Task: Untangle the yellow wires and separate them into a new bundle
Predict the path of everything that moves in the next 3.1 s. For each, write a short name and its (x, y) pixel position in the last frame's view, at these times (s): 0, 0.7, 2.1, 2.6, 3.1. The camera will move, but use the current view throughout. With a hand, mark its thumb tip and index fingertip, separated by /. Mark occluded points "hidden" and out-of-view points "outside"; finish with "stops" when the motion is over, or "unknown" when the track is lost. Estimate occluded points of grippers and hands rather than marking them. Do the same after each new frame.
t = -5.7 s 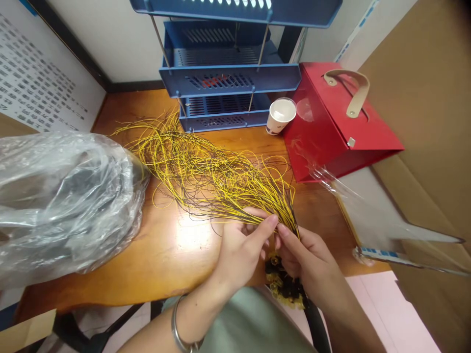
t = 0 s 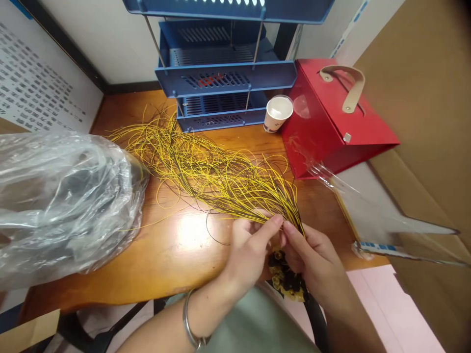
bundle of yellow and black wires: (224, 183) (238, 183) (222, 169) (214, 164) (215, 168)
left hand: (284, 213)/(279, 238) (197, 150)/(202, 147) (134, 51)/(169, 78) (160, 50)/(175, 70) unknown
right hand: (284, 223)/(284, 250) (300, 222)/(298, 246) (298, 214)/(296, 236) (302, 213)/(300, 234) (298, 213)/(295, 234)

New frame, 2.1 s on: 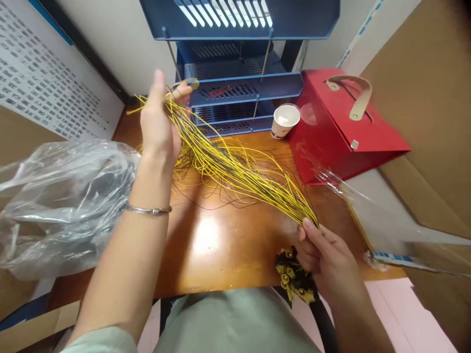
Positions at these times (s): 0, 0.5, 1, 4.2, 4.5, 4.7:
bundle of yellow and black wires: (232, 174) (224, 169) (224, 172) (245, 177) (244, 176) (240, 177)
left hand: (159, 71)/(186, 92) (181, 71)/(191, 85) unknown
right hand: (305, 218)/(303, 241) (310, 218)/(307, 239) (305, 218)/(303, 239) (326, 223)/(323, 244) (322, 224)/(321, 245) (313, 225)/(314, 250)

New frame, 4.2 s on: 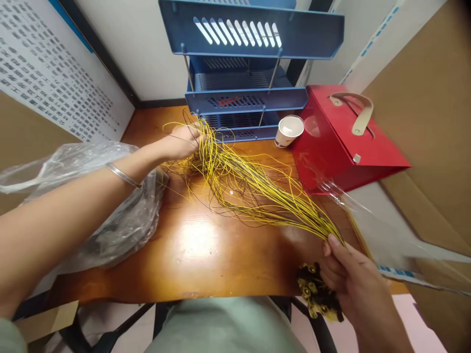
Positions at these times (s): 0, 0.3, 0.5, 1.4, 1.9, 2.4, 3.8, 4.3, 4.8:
bundle of yellow and black wires: (250, 184) (249, 183) (245, 183) (245, 195) (249, 197) (247, 193) (235, 193) (235, 195) (236, 187)
left hand: (207, 137)/(202, 148) (197, 124)/(198, 133) (188, 121)/(181, 131) (200, 181)/(177, 185) (221, 177)/(211, 187) (213, 165)/(177, 186) unknown
right hand: (329, 233)/(325, 255) (325, 235)/(323, 256) (316, 235)/(317, 260) (340, 229)/(337, 252) (334, 230)/(331, 254) (327, 226)/(325, 247) (316, 228)/(313, 254) (297, 237)/(297, 268) (316, 225)/(307, 246)

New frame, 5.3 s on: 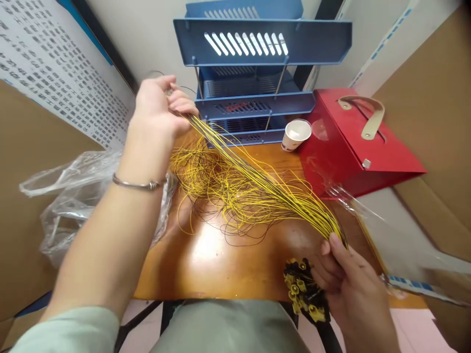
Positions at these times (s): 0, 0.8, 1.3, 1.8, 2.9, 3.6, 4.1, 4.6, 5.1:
bundle of yellow and black wires: (250, 184) (238, 195) (244, 199) (249, 202) (238, 191) (239, 187) (238, 196) (252, 199) (241, 196)
left hand: (178, 78)/(165, 90) (128, 36)/(125, 59) unknown
right hand: (329, 231)/(323, 254) (318, 255)/(315, 285) unknown

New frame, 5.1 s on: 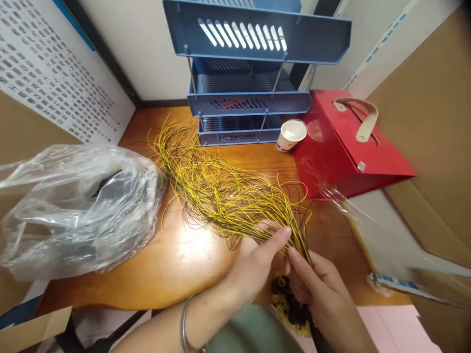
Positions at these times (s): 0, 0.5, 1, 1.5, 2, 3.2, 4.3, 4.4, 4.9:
bundle of yellow and black wires: (235, 199) (237, 202) (238, 195) (247, 195) (244, 193) (247, 182) (245, 185) (244, 184) (240, 185)
left hand: (292, 225)/(283, 244) (286, 229)/(282, 242) (241, 199)/(250, 204) (199, 159)/(213, 155) (187, 147)/(208, 152) (221, 130)/(230, 135) (170, 123)/(183, 133) (175, 114)/(188, 137) (158, 105)/(182, 107)
right hand: (291, 248)/(292, 279) (294, 247)/(294, 277) (305, 245)/(301, 276) (307, 243)/(300, 268) (315, 244)/(307, 268) (323, 237)/(318, 264) (327, 240)/(324, 268) stops

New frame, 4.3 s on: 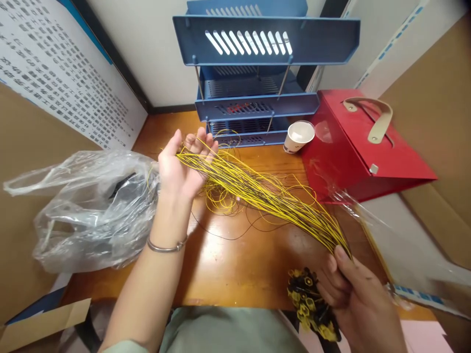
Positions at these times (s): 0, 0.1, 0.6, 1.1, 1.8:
bundle of yellow and black wires: (250, 188) (250, 187) (245, 188) (245, 188) (240, 186)
left hand: (179, 129)/(192, 138) (184, 121)/(196, 142) (169, 112)/(191, 114) (159, 101)/(190, 125) (164, 91)/(192, 117)
right hand: (336, 246)/(333, 275) (339, 248)/(335, 276) (337, 249)/(331, 275) (351, 254)/(346, 283) (348, 258)/(344, 285)

